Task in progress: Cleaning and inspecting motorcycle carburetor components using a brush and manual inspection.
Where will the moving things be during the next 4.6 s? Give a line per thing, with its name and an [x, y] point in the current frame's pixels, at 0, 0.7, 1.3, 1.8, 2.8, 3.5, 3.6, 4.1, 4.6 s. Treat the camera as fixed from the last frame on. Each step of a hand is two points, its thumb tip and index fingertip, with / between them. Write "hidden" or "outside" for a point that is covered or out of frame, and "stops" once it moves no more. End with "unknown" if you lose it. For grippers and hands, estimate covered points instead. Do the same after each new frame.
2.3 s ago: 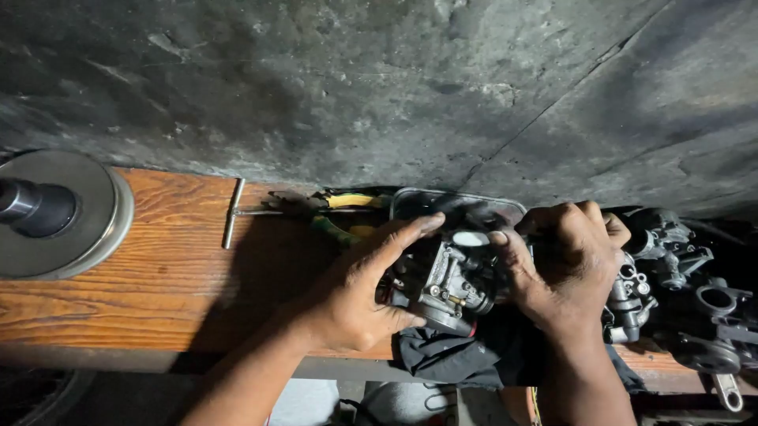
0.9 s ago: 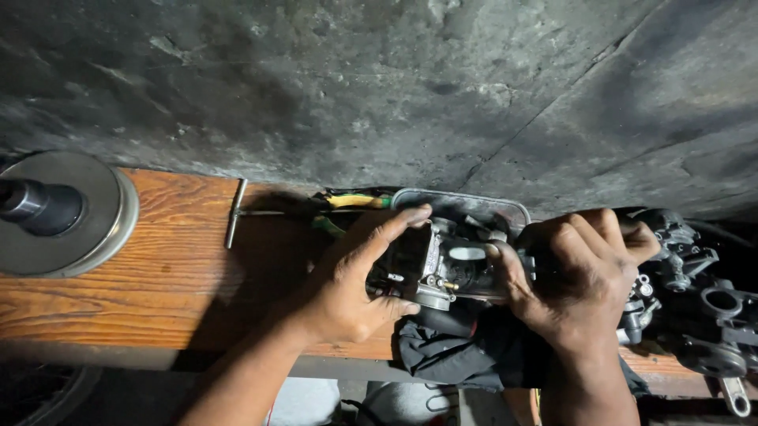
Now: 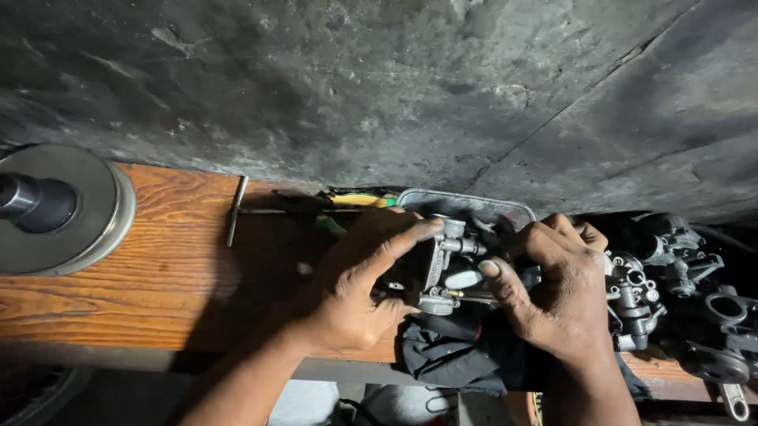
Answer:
silver carburetor body: [441, 265] [440, 253] [440, 254] [439, 252] [423, 222] [423, 224] [425, 227] [424, 239] [428, 243]
green and white toothbrush: [469, 279] [468, 267] [468, 249] [471, 263] [483, 226] [479, 222] [482, 223] [482, 238] [474, 236]
left hand: [429, 292]/[435, 225] [420, 285]/[423, 223] [427, 295]/[416, 216] [428, 293]/[417, 218] [417, 268]/[386, 185] [414, 271]/[389, 183] [416, 275]/[390, 188] [413, 283]/[402, 202] [393, 281]/[414, 213]
right hand: [486, 264]/[493, 238] [490, 258]/[500, 244] [500, 250]/[517, 247] [499, 253]/[515, 258] [502, 225]/[531, 232] [503, 219]/[537, 243] [509, 220]/[536, 235] [511, 234]/[534, 217] [500, 233]/[535, 245]

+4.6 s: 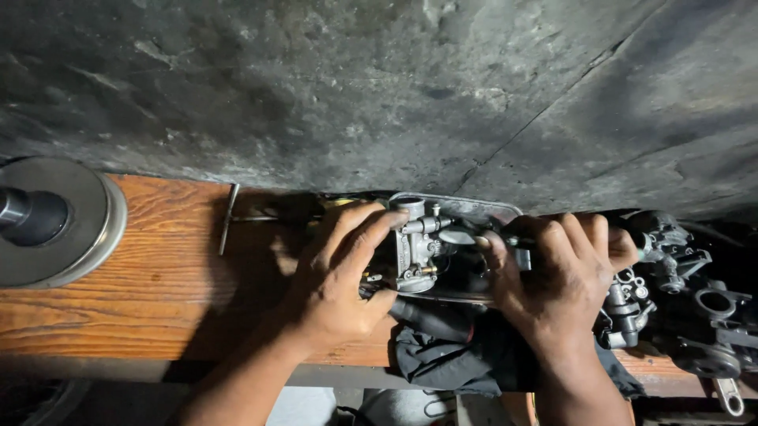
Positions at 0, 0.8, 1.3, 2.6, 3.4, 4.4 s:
silver carburetor body: [416, 245] [415, 241] [414, 241] [408, 234] [405, 230] [408, 223]
green and white toothbrush: [462, 238] [447, 254] [441, 256] [458, 247] [460, 248] [468, 225]
left hand: [383, 284]/[400, 216] [383, 283]/[398, 214] [388, 286]/[392, 208] [415, 284]/[370, 197] [406, 279]/[366, 192] [409, 271]/[374, 193]
right hand: [487, 233]/[522, 245] [477, 255]/[491, 249] [466, 256]/[483, 243] [482, 244]/[501, 252] [492, 245]/[508, 246] [500, 217]/[526, 239]

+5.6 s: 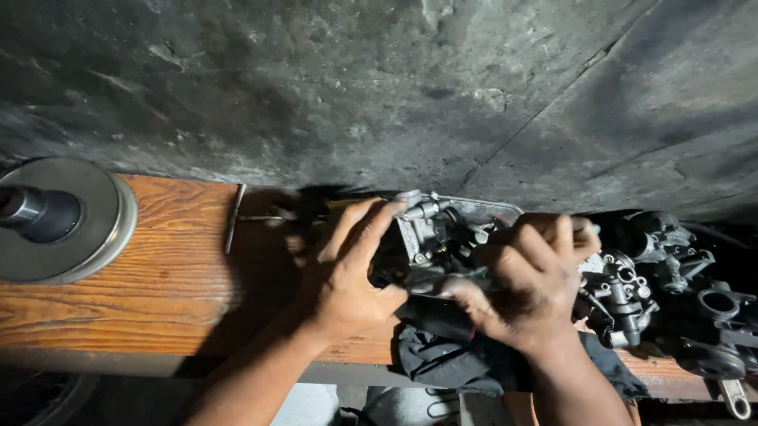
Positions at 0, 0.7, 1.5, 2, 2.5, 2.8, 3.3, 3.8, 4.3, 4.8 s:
silver carburetor body: [424, 232] [420, 232] [433, 253] [431, 251] [430, 249] [423, 242] [421, 242] [427, 245] [430, 252] [422, 234]
green and white toothbrush: [431, 285] [441, 283] [444, 274] [441, 272] [448, 285] [465, 260] [459, 266] [463, 267] [466, 255] [495, 225]
left hand: [394, 270]/[402, 202] [395, 277]/[395, 208] [406, 283]/[422, 229] [401, 281]/[421, 228] [399, 284]/[415, 224] [416, 285]/[405, 210] [414, 287]/[400, 209] [403, 283]/[406, 217] [408, 283]/[417, 222] [417, 279]/[387, 202]
right hand: [441, 290]/[497, 276] [460, 283]/[497, 266] [459, 274]/[506, 265] [458, 268]/[523, 277] [471, 272]/[530, 288] [487, 248]/[528, 257] [478, 256]/[515, 259] [486, 256]/[545, 280] [492, 259]/[546, 271] [526, 225]/[558, 248]

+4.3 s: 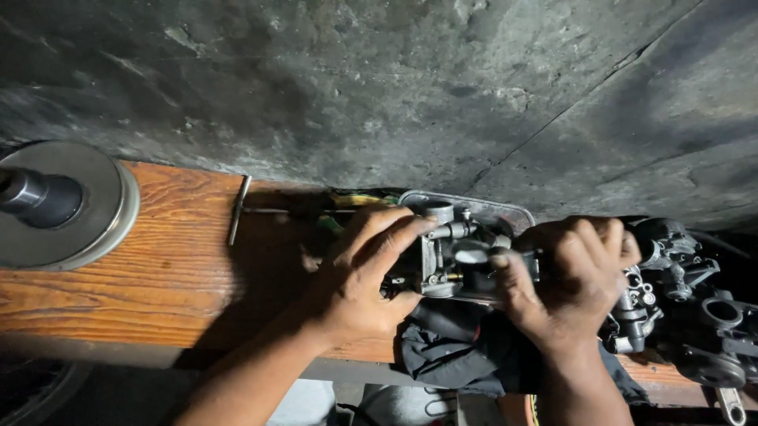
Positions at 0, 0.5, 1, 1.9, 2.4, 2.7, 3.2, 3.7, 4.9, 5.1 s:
silver carburetor body: [441, 251] [435, 233] [450, 253] [426, 222] [424, 221] [425, 225] [441, 241] [446, 245] stops
green and white toothbrush: [476, 256] [505, 226] [511, 234] [487, 228] [462, 233] [496, 213] [477, 253] [469, 255] [475, 264] [465, 258]
left hand: [416, 282]/[430, 220] [428, 278]/[401, 199] [410, 297]/[400, 184] [409, 261]/[382, 187] [414, 258]/[377, 184] [410, 258]/[380, 188] [427, 281]/[411, 212] [431, 283]/[421, 226] stops
right hand: [503, 260]/[557, 274] [537, 227]/[569, 252] [517, 247]/[515, 256] [489, 230]/[525, 247] [460, 228]/[492, 250] [528, 215]/[555, 238] [503, 252]/[521, 244] [486, 252]/[522, 254] [506, 263]/[521, 260] [496, 253]/[514, 252]

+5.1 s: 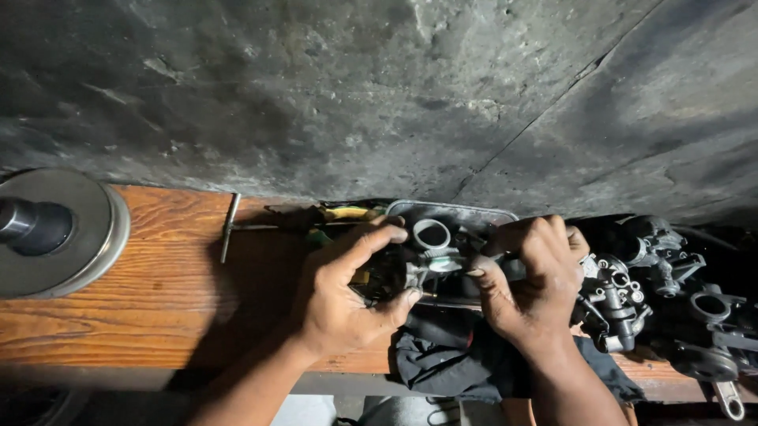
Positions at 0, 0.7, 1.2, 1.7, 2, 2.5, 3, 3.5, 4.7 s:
silver carburetor body: [429, 256] [430, 262] [428, 262] [430, 272] [426, 249] [429, 250] [427, 245] [418, 244] [411, 245]
green and white toothbrush: [450, 265] [450, 272] [474, 253] [468, 263] [477, 260] [499, 252] [467, 268] [437, 271] [459, 253]
left hand: [415, 291]/[404, 235] [409, 295]/[402, 236] [405, 289]/[400, 230] [407, 290]/[403, 231] [415, 286]/[395, 227] [420, 282]/[396, 224] [418, 277]/[396, 224] [417, 277]/[390, 225] [416, 289]/[371, 219]
right hand: [478, 259]/[497, 257] [477, 262]/[513, 271] [509, 251]/[523, 248] [493, 258]/[503, 255] [505, 256]/[513, 251] [536, 244]/[539, 237] [497, 265]/[506, 250] [465, 265]/[483, 237] [488, 242]/[512, 254]

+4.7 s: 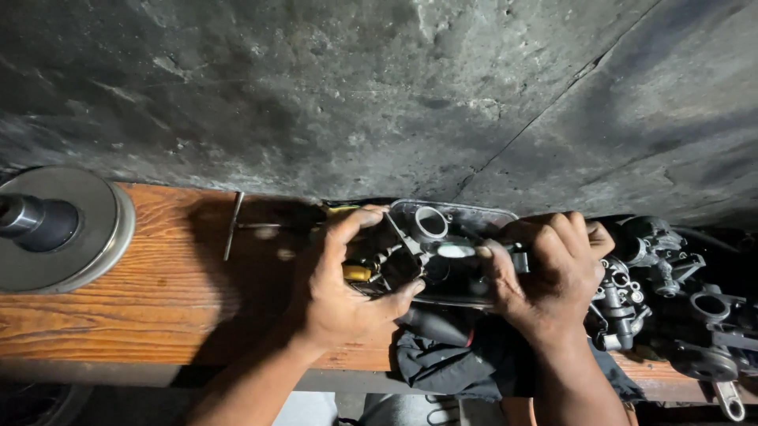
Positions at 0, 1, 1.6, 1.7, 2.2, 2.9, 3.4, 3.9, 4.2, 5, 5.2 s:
silver carburetor body: [412, 243] [412, 246] [416, 252] [420, 253] [427, 244] [408, 231] [401, 219] [405, 227] [396, 224] [391, 224] [376, 228]
green and white toothbrush: [459, 251] [476, 249] [457, 252] [463, 245] [481, 249] [469, 246] [465, 259] [424, 285] [465, 246] [430, 278] [426, 270]
left hand: [417, 286]/[373, 216] [417, 276]/[382, 225] [421, 280]/[415, 261] [424, 279]/[422, 265] [423, 281]/[405, 245] [412, 272]/[375, 218] [385, 254]/[345, 205] [390, 261]/[356, 211] [372, 246]/[362, 207] [377, 254]/[361, 190] [369, 246]/[346, 200]
right hand: [489, 241]/[513, 252] [503, 241]/[517, 252] [486, 245]/[506, 253] [496, 241]/[513, 248] [519, 238]/[524, 246] [494, 238]/[517, 251] [494, 248]/[509, 254] [446, 284]/[473, 272] [493, 239]/[508, 242] [455, 285]/[471, 266] [442, 276]/[469, 261]

